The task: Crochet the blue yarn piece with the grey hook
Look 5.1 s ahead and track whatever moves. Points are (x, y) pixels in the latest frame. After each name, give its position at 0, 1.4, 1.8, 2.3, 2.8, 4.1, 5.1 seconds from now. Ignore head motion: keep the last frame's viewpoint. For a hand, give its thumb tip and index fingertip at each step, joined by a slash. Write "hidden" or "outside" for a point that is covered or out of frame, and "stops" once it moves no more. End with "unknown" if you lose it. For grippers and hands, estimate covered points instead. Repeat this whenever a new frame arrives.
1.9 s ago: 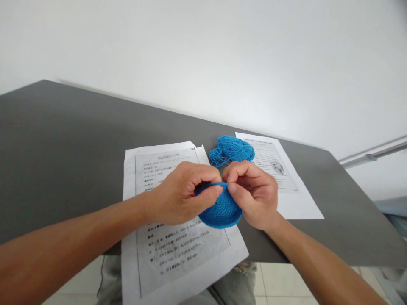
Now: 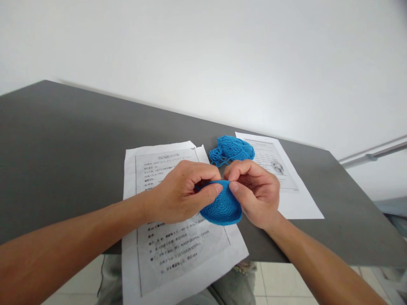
blue crocheted round piece: (221, 203) (218, 201) (217, 199) (220, 194) (225, 186) (215, 170) (212, 160)
left hand: (220, 185)/(205, 199) (217, 182)/(206, 196) (217, 182)/(205, 194) (215, 180)/(210, 187) (224, 170)/(228, 166) (221, 174)/(218, 166) (216, 161)/(210, 151)
right hand: (226, 182)/(231, 186) (221, 180)/(227, 184) (220, 181)/(225, 184) (222, 174)/(226, 179) (228, 168)/(231, 171) (223, 159)/(227, 162) (220, 160)/(223, 164)

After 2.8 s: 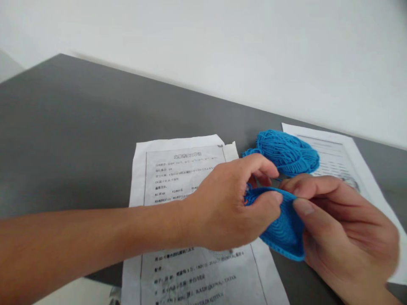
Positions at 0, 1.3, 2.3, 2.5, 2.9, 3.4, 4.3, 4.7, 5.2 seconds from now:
blue crocheted round piece: (280, 225) (259, 189) (257, 175) (264, 179) (262, 182) (261, 195) (266, 199) (268, 197) (261, 195)
orange stitch marker: hidden hidden (238, 160) (240, 162) (246, 168) (254, 176) (265, 175) (268, 166) (259, 167)
left hand: (279, 196)/(283, 186) (271, 201)/(264, 184) (271, 183)/(256, 159) (273, 179)/(245, 181) (266, 177)/(245, 185) (257, 185)/(235, 200) (259, 167)/(255, 168) (270, 182)/(263, 174) (265, 185)/(254, 191)
right hand: (287, 194)/(292, 199) (276, 175)/(282, 179) (273, 178)/(272, 181) (282, 184)/(276, 182) (274, 195)/(270, 174) (257, 187)/(258, 185) (268, 183)/(279, 172) (272, 176)/(284, 181) (268, 175)/(277, 178)

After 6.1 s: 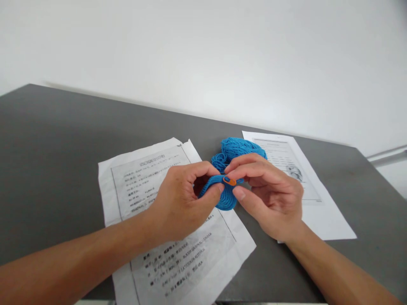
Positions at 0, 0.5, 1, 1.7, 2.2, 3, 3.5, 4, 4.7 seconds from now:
blue crocheted round piece: (221, 192) (224, 194) (224, 193) (224, 191) (226, 195) (228, 200) (226, 200) (220, 196) (218, 197)
orange stitch marker: (230, 180) (230, 179) (234, 178) (237, 175) (239, 179) (241, 178) hidden hidden hidden
left hand: (219, 184)/(223, 192) (222, 185)/(226, 192) (223, 184)/(226, 190) (224, 180)/(230, 182) (227, 184)/(228, 185) (229, 188)/(228, 192) (227, 187)/(226, 193) (222, 186)/(220, 189) (221, 185)/(218, 190)
right hand: (228, 186)/(227, 182) (228, 179)/(231, 179) (228, 180)/(232, 178) (231, 179)/(233, 173) (229, 180)/(232, 183) (231, 184)/(234, 183) (230, 184)/(232, 184) (226, 183)/(229, 184) (225, 182)/(226, 183)

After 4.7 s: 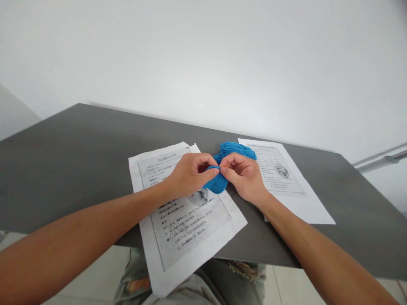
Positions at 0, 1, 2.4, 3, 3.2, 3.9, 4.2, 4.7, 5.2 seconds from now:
blue crocheted round piece: (216, 180) (220, 180) (221, 183) stops
left hand: (217, 171)/(216, 176) (224, 170)/(220, 176) (222, 171)/(221, 180) (224, 172)/(220, 180) stops

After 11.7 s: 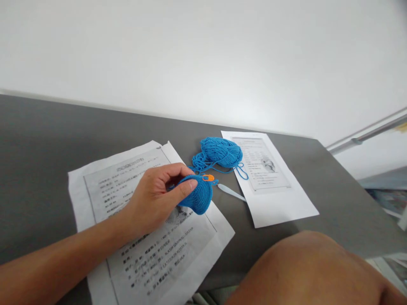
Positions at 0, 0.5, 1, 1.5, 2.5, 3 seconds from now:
orange stitch marker: (208, 178) (210, 176) (207, 173) (208, 171) (208, 167) (209, 172)

